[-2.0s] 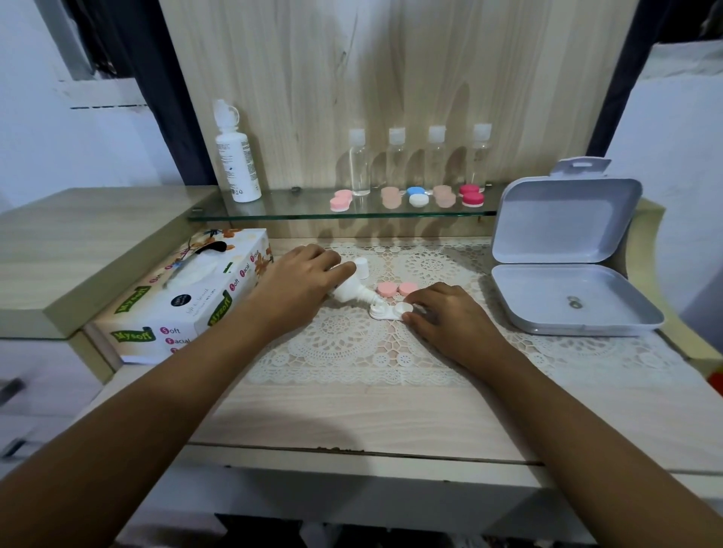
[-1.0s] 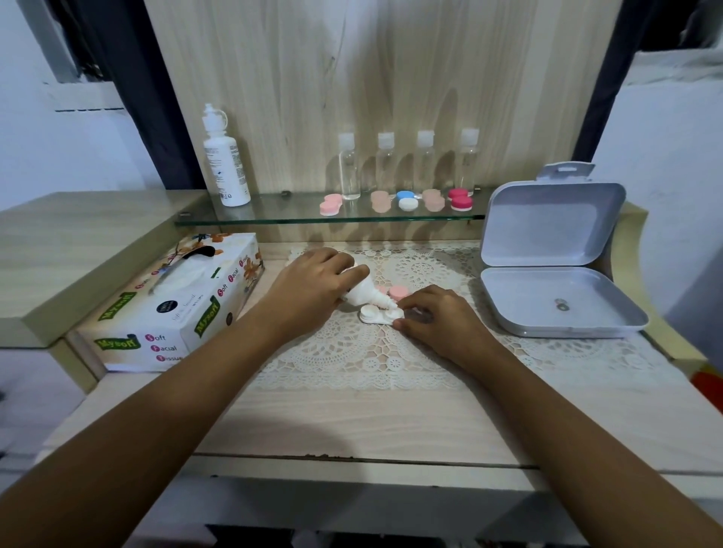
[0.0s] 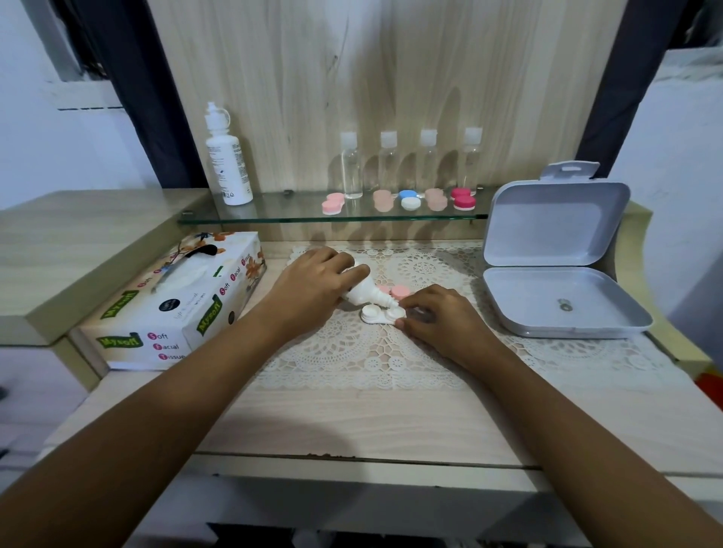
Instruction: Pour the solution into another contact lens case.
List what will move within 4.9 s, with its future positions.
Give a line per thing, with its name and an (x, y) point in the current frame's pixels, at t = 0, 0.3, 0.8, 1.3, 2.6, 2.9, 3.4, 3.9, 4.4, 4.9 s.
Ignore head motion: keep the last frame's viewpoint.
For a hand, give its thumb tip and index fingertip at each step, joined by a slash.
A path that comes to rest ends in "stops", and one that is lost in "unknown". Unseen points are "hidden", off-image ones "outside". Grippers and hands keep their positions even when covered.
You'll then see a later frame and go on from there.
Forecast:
small white solution bottle: (356, 289) (356, 289) (323, 259) stops
pink lens case cap: (383, 288) (383, 288) (383, 288) (383, 288) (372, 305) (372, 309) stops
left hand: (338, 302)/(357, 271) (342, 302)/(356, 270) (347, 264)/(317, 246) (346, 247)/(301, 223) (379, 305)/(384, 295) (377, 312)/(382, 297) (385, 318)/(378, 288) (376, 317)/(376, 284) (380, 317)/(383, 288) (381, 319)/(379, 303)
right hand: (394, 319)/(393, 301) (393, 320)/(394, 302) (394, 320)/(395, 301) (395, 320)/(393, 302) (394, 321)/(392, 304) (394, 320)/(392, 303) (395, 321)/(393, 304) (395, 321)/(393, 304) (394, 322)/(392, 307) (409, 307)/(399, 287)

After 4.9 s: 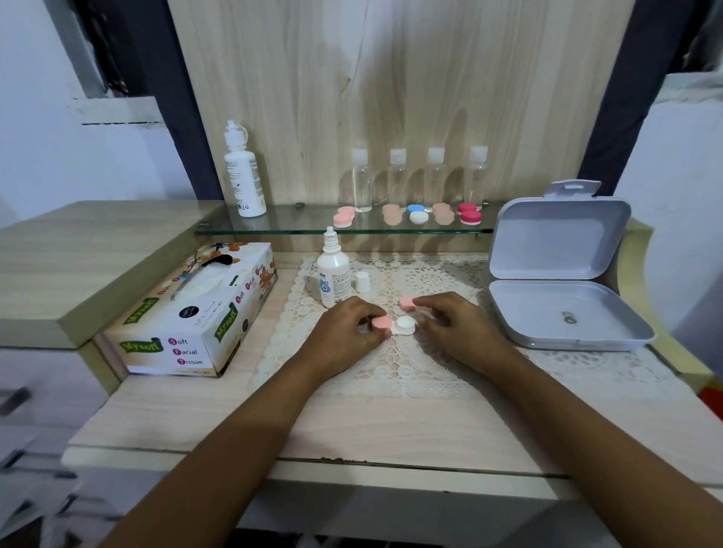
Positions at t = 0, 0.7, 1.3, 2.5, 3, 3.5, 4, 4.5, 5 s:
white contact lens case base: (394, 327) (394, 328) (393, 328) (393, 330) (393, 330) (394, 331) (382, 222) (366, 218) (366, 217)
pink lens case cap: (382, 322) (382, 322) (382, 322) (382, 323) (382, 323) (383, 321) (379, 212) (366, 209) (366, 209)
pink lens case cap: (408, 303) (412, 305) (403, 320) (404, 324) (405, 323) (405, 326) (384, 223) (366, 217) (366, 216)
left hand: (390, 329)/(388, 314) (390, 329)/(388, 314) (391, 328)/(389, 316) (389, 328)/(390, 314) (390, 329)/(389, 316) (391, 327)/(391, 303) (387, 324)/(382, 301) stops
right hand: (417, 318)/(407, 298) (407, 303)/(405, 298) (397, 325)/(400, 315) (411, 328)/(395, 293) (401, 326)/(396, 304) (408, 331)/(395, 312) (376, 226)/(386, 218) (361, 216)/(377, 211) (361, 214)/(377, 210)

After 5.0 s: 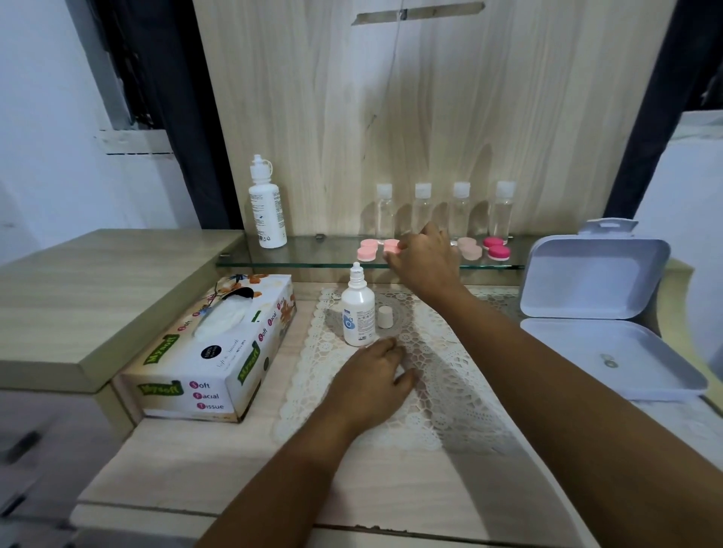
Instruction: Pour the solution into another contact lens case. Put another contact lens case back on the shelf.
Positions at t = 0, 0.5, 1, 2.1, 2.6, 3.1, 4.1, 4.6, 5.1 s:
translucent contact lens case base: hidden (414, 249) (419, 254) (427, 373) stops
beige-pink lens case cap: (414, 243) (412, 243) (414, 246) (417, 365) (418, 367) (418, 368) (418, 369) (417, 370) (409, 342)
beige-pink lens case cap: hidden hidden (424, 255) (438, 371) stops
left hand: (418, 362)/(407, 334) (415, 363)/(405, 333) (415, 362)/(405, 333) (420, 367)/(422, 349) (424, 372)/(423, 358) (428, 373)/(423, 356) (419, 372)/(426, 341) (418, 377)/(428, 350) (413, 340)/(415, 328)
right hand: (386, 249)/(401, 243) (409, 246)/(428, 241) (417, 255)/(429, 243) (428, 373)/(428, 365) (434, 371)/(430, 355) stops

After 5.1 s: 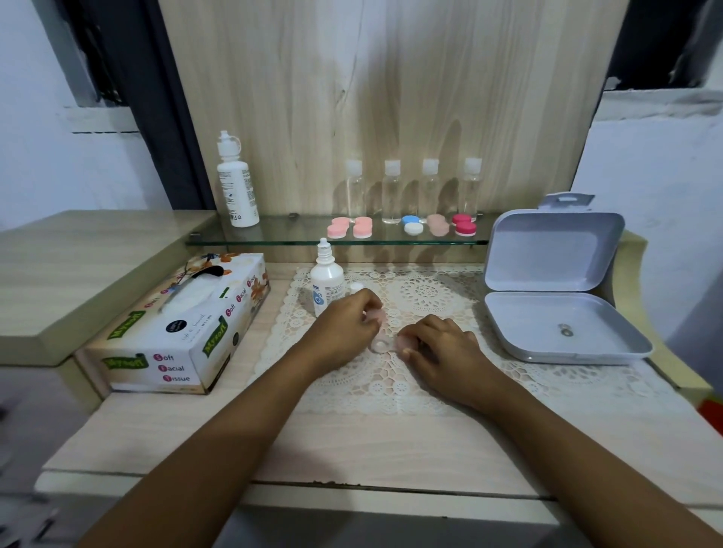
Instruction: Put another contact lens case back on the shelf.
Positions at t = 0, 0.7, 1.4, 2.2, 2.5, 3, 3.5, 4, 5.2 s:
beige-pink lens case cap: (404, 341) (406, 341) (405, 342) (405, 344) (405, 344) (405, 344) (405, 344) (415, 321) (406, 321)
left hand: (380, 314)/(383, 303) (377, 315)/(385, 306) (389, 346)/(384, 336) (389, 345)/(385, 332) (389, 345)/(385, 331) (388, 346)/(386, 333) (388, 345)/(385, 333) (388, 346)/(385, 335) (392, 347)/(381, 317)
right hand: (400, 343)/(394, 329) (400, 344)/(394, 330) (391, 351)/(401, 331) (391, 349)/(393, 319) (403, 347)/(390, 324) (397, 355)/(387, 317) (395, 360)/(390, 313) (412, 318)/(415, 314) (404, 346)/(405, 325)

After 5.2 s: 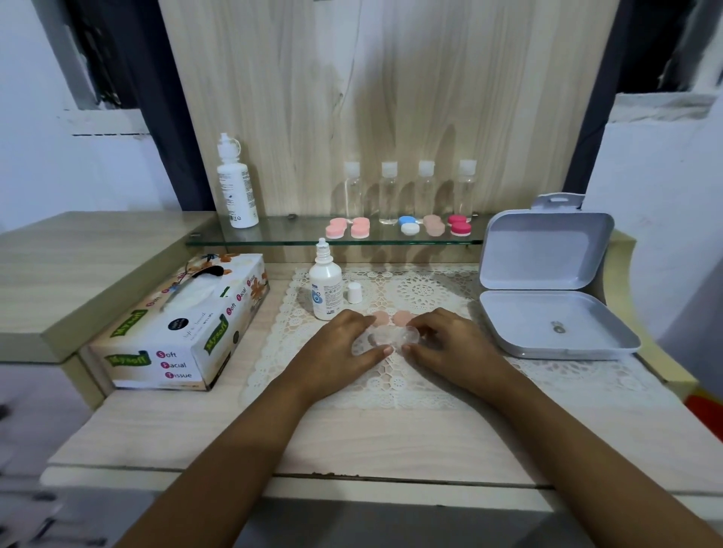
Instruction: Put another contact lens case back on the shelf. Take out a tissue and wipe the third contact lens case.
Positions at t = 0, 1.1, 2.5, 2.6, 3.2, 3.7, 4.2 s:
translucent contact lens case base: (393, 336) (541, 306) (395, 344) stops
white tissue: (192, 295) (192, 295) (192, 295) (192, 295) (192, 288) (193, 283) (191, 248)
left hand: (390, 344)/(379, 315) (391, 347)/(379, 318) (354, 291)/(358, 289) (337, 274)/(340, 270) (198, 287)/(213, 277) (197, 273)/(204, 273) (165, 226)/(174, 222)
right hand: (401, 342)/(403, 323) (576, 329)/(547, 299) (405, 348)/(408, 333) stops

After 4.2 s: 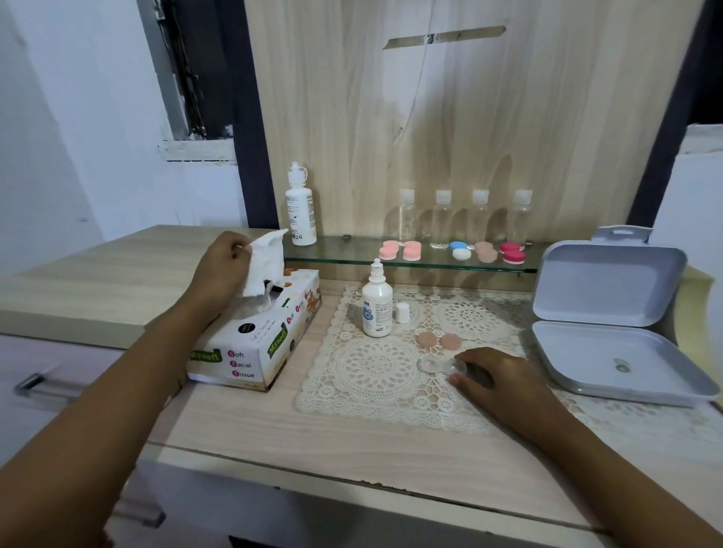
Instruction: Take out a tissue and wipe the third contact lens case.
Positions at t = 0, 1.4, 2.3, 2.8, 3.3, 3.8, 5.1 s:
white tissue: (264, 262) (443, 355) stops
left hand: (243, 242)/(249, 239) (435, 369)/(433, 366) (429, 370)/(426, 370) (430, 358)/(431, 355) (424, 372)/(428, 370) (425, 369)/(432, 364) (423, 366)/(432, 362)

